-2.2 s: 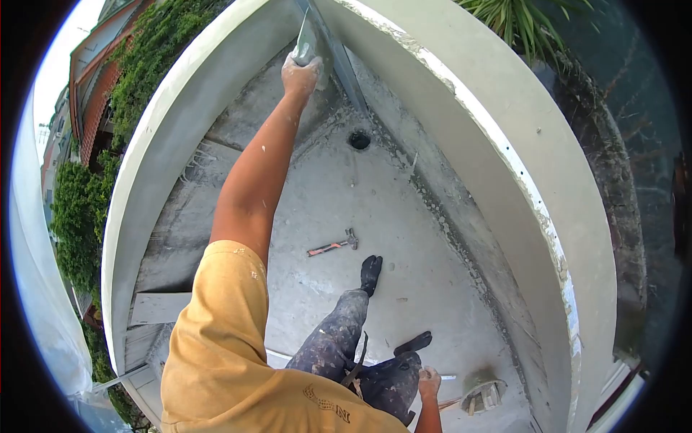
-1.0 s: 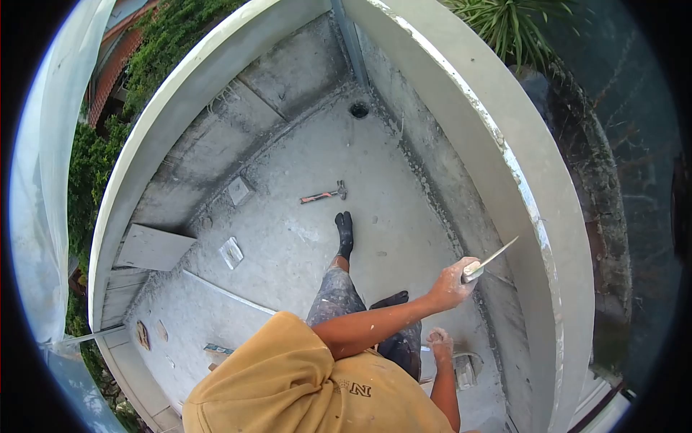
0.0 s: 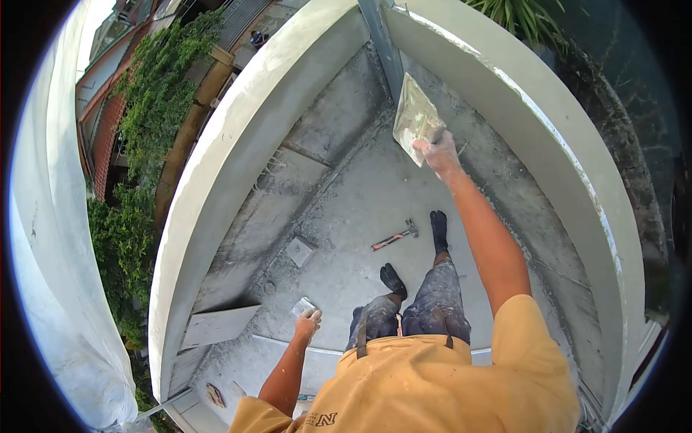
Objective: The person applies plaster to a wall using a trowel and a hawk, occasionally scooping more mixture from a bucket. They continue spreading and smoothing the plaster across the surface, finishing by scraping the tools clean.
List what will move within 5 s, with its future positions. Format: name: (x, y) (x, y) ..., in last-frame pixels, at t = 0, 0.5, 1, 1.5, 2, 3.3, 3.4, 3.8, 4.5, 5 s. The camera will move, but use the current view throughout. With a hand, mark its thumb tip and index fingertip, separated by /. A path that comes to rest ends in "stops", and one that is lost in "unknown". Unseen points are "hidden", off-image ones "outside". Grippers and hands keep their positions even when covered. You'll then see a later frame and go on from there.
square plastering hawk with green patches: (417, 119) (355, 47) (341, 162) (437, 295) (508, 359) (586, 381) (584, 386) (582, 383) (612, 366) (608, 372)
left hand: (320, 312)/(319, 311) (359, 388)/(360, 391) (296, 280)/(297, 276) (407, 294)/(403, 290) (486, 366)/(479, 363) (570, 374)/(559, 369) (609, 364)/(604, 356) (635, 349)/(637, 344) (629, 361)/(631, 358) (628, 361)/(631, 358)
right hand: (415, 142)/(416, 128) (352, 67)/(356, 55) (349, 181)/(348, 163) (448, 314)/(442, 289) (515, 371)/(510, 348) (581, 390)/(583, 381) (580, 393)/(582, 385) (580, 388)/(580, 382) (612, 366)/(608, 367) (609, 376)/(609, 373)

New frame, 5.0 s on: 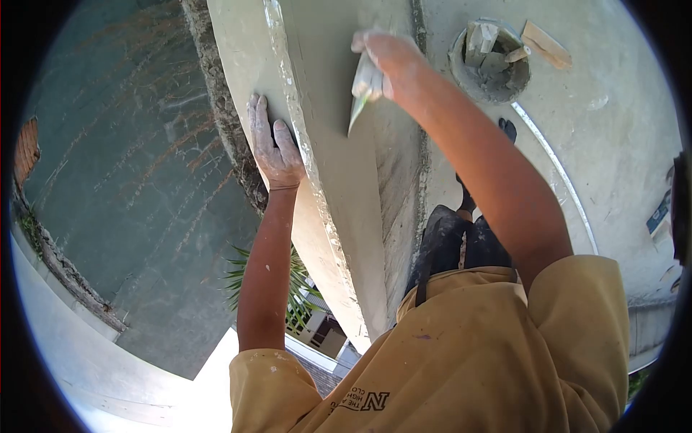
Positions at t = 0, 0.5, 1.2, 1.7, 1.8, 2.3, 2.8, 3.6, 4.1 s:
square plastering hawk with green patches: (364, 89) (380, 116) (397, 151) (386, 273) (384, 217) (383, 309) (392, 294) outside (382, 124)

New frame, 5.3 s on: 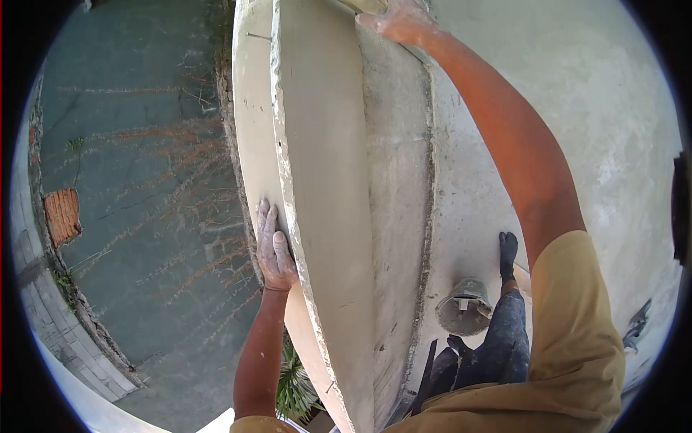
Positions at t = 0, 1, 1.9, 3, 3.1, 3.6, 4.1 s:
square plastering hawk with green patches: (364, 5) (334, 121) (362, 269) (355, 157) (355, 146) (366, 273) (380, 353)
right hand: (365, 18)/outside (360, 122)/(342, 85) (383, 286)/(377, 253) unknown

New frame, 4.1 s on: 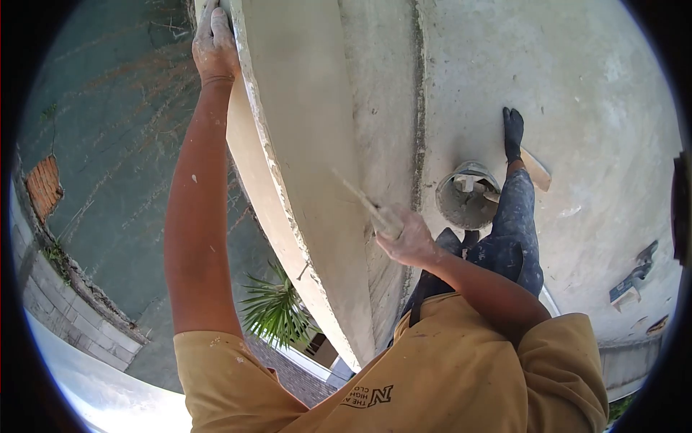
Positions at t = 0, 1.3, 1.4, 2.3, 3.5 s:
square plastering hawk with green patches: (368, 206) hidden hidden (365, 280) (349, 218)

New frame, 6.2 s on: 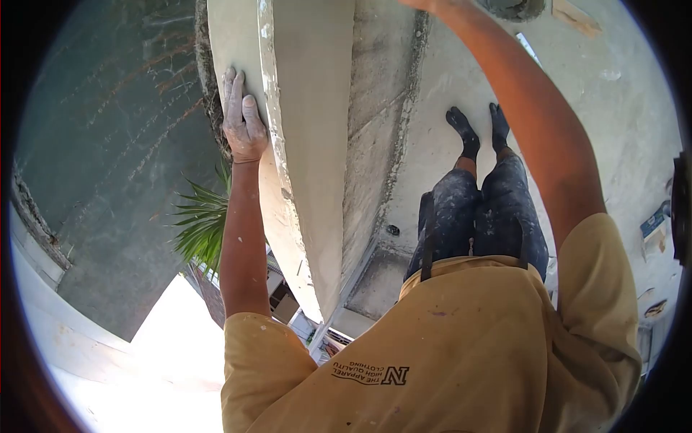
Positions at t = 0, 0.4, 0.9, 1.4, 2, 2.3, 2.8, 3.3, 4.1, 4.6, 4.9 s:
square plastering hawk with green patches: hidden (339, 228) (342, 239) outside (640, 93) hidden hidden hidden hidden hidden hidden
left hand: (246, 96)/(240, 73) (245, 95)/(238, 71) (241, 97)/(236, 74) (240, 95)/(236, 73) (265, 10)/(273, 3) outside/(502, 2) unknown
right hand: (360, 0)/outside (355, 247)/(342, 227) (346, 232)/(346, 226) outside (654, 101)/(646, 92) unknown

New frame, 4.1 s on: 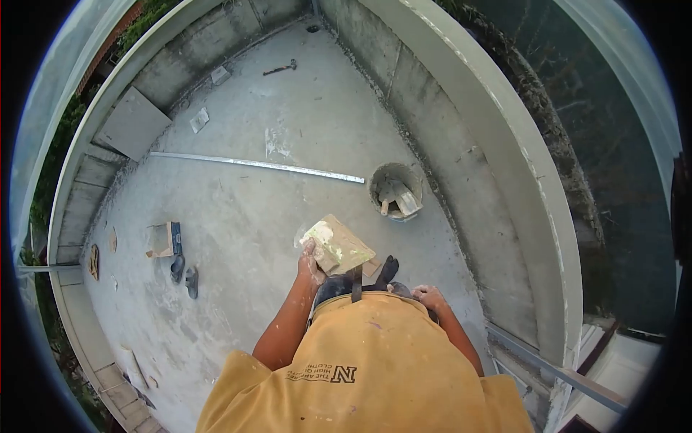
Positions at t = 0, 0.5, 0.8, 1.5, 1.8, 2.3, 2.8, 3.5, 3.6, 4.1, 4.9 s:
square plastering hawk with green patches: (336, 245) (316, 230) (305, 213) (343, 235) (337, 233) (346, 215) (358, 177) (309, 194) (292, 187) (281, 121) (296, 39)
left hand: (313, 238)/(326, 233) (292, 224)/(304, 217) (283, 208)/(294, 204) (325, 231)/(332, 235) (321, 230)/(328, 235) (331, 213)/(338, 217) (343, 170)/(349, 174) (284, 198)/(299, 191) (266, 189)/(283, 180) (258, 126)/(273, 120) (283, 39)/(292, 41)
right hand: (413, 291)/(413, 291) (400, 274)/(404, 271) (397, 269)/(401, 264) (381, 203)/(390, 202) (380, 205)/(385, 208) (393, 213)/(394, 212) (407, 223)/(410, 211) (390, 251)/(395, 246) (394, 243)/(399, 242) (389, 202)/(389, 201) (393, 73)/(393, 71)

